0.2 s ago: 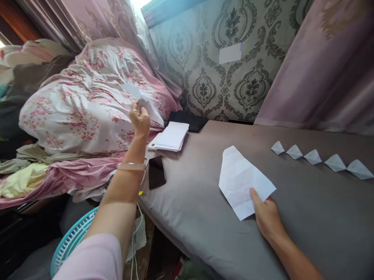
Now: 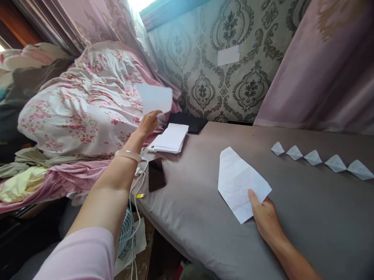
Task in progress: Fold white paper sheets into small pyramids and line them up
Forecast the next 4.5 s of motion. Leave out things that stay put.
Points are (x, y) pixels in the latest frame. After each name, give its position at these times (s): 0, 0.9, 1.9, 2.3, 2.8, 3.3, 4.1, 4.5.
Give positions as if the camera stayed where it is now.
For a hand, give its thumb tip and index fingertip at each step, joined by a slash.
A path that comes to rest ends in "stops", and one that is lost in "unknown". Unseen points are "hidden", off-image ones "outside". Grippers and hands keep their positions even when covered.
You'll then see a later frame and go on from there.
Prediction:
flat white paper sheet: (154, 99) (172, 135) (173, 135) hidden hidden hidden hidden hidden
left hand: (155, 119)/(163, 113) (178, 136)/(177, 135) (176, 150)/(175, 140) (177, 147)/(175, 143) (174, 141)/(172, 143) (174, 142)/(171, 143) (178, 155)/(175, 140) (178, 150)/(177, 141)

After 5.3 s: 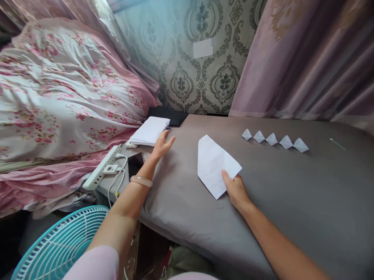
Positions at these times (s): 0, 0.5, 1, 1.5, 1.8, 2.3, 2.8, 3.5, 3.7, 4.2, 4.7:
creased white paper sheet: (216, 166) (229, 161) (233, 152) (222, 165) (225, 164) (228, 161) (226, 162) (227, 164) (226, 164) (227, 163) (228, 160)
left hand: (174, 138)/(171, 131) (208, 154)/(209, 148) (213, 157)/(202, 135) (208, 172)/(218, 173) (212, 172)/(220, 173) (214, 167)/(208, 172) (211, 165)/(207, 169) (211, 168)/(222, 162) (223, 172)/(226, 167) (231, 176)/(227, 172) (223, 158)/(221, 158)
right hand: (222, 171)/(220, 168) (239, 163)/(238, 158) (255, 166)/(243, 151) (233, 187)/(226, 168) (247, 186)/(240, 172) (243, 172)/(245, 179) (241, 170)/(247, 178) (241, 171)/(240, 166) (240, 172)/(234, 168) (242, 175)/(237, 174) (248, 162)/(250, 158)

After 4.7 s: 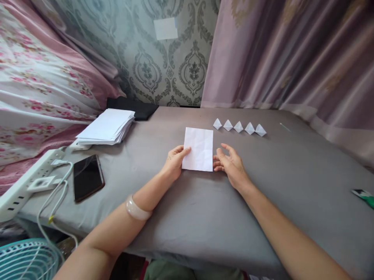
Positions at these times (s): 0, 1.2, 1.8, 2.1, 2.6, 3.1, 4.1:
creased white paper sheet: (198, 149) (204, 159) (206, 154) stops
left hand: (193, 148)/(192, 148) (188, 163)/(196, 164) (195, 156)/(191, 160) (194, 154)/(191, 160) (194, 155)/(190, 160) (194, 155)/(190, 159) (196, 158)/(199, 152)
right hand: (217, 149)/(220, 145) (223, 169)/(213, 165) (213, 157)/(218, 167) (212, 157)/(217, 165) (211, 158)/(217, 165) (210, 158)/(217, 166) (198, 171)/(195, 158)

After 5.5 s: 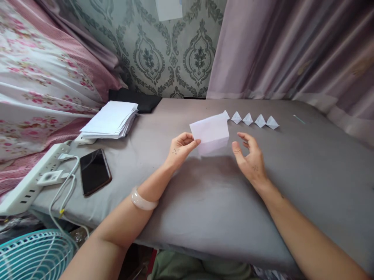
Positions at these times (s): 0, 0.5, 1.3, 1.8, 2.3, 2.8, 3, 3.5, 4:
creased white paper sheet: (210, 133) (209, 139) (205, 146) stops
left hand: (201, 141)/(196, 142) (199, 142)/(194, 141) (197, 148)/(203, 149) (194, 157)/(201, 158) (200, 156)/(200, 158) (201, 153)/(198, 158) (202, 154)/(199, 158) (199, 155)/(197, 154) (199, 156)/(211, 152)
right hand: (233, 144)/(238, 134) (222, 149)/(228, 138) (222, 159)/(214, 147) (217, 162)/(211, 158) (219, 153)/(219, 159) (218, 153)/(221, 159) stops

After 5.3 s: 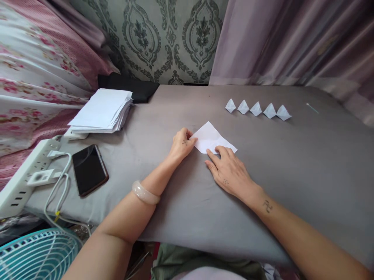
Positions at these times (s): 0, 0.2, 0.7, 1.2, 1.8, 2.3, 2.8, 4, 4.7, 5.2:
left hand: (196, 138)/(193, 138) (192, 145)/(190, 131) (195, 164)/(203, 153) (194, 155)/(207, 152) (206, 159)/(212, 159) (210, 160)/(210, 159) (207, 149)/(203, 151) (203, 147)/(203, 142) (203, 145)/(208, 144) (191, 133)/(189, 131)
right hand: (208, 162)/(206, 152) (211, 158)/(207, 149) (214, 152)/(208, 148) (216, 154)/(207, 152) (219, 156)/(211, 155) (228, 165)/(214, 164) (231, 166)/(215, 162) (230, 163)/(213, 162) (218, 158)/(215, 162) (214, 153)/(207, 155)

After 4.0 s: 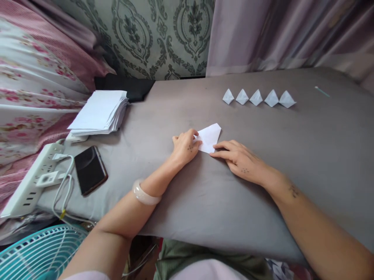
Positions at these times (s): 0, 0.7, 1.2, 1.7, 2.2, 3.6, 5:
left hand: (199, 142)/(198, 137) (199, 139)/(205, 139) (185, 129)/(184, 126) (190, 137)/(189, 127) (201, 145)/(207, 146) (186, 127)/(190, 127) (200, 137)/(202, 137)
right hand: (226, 157)/(209, 156) (213, 152)/(210, 157) (210, 148)/(202, 150) (208, 148)/(202, 150) (206, 147)/(204, 151) (206, 149)/(201, 150) (212, 144)/(206, 144)

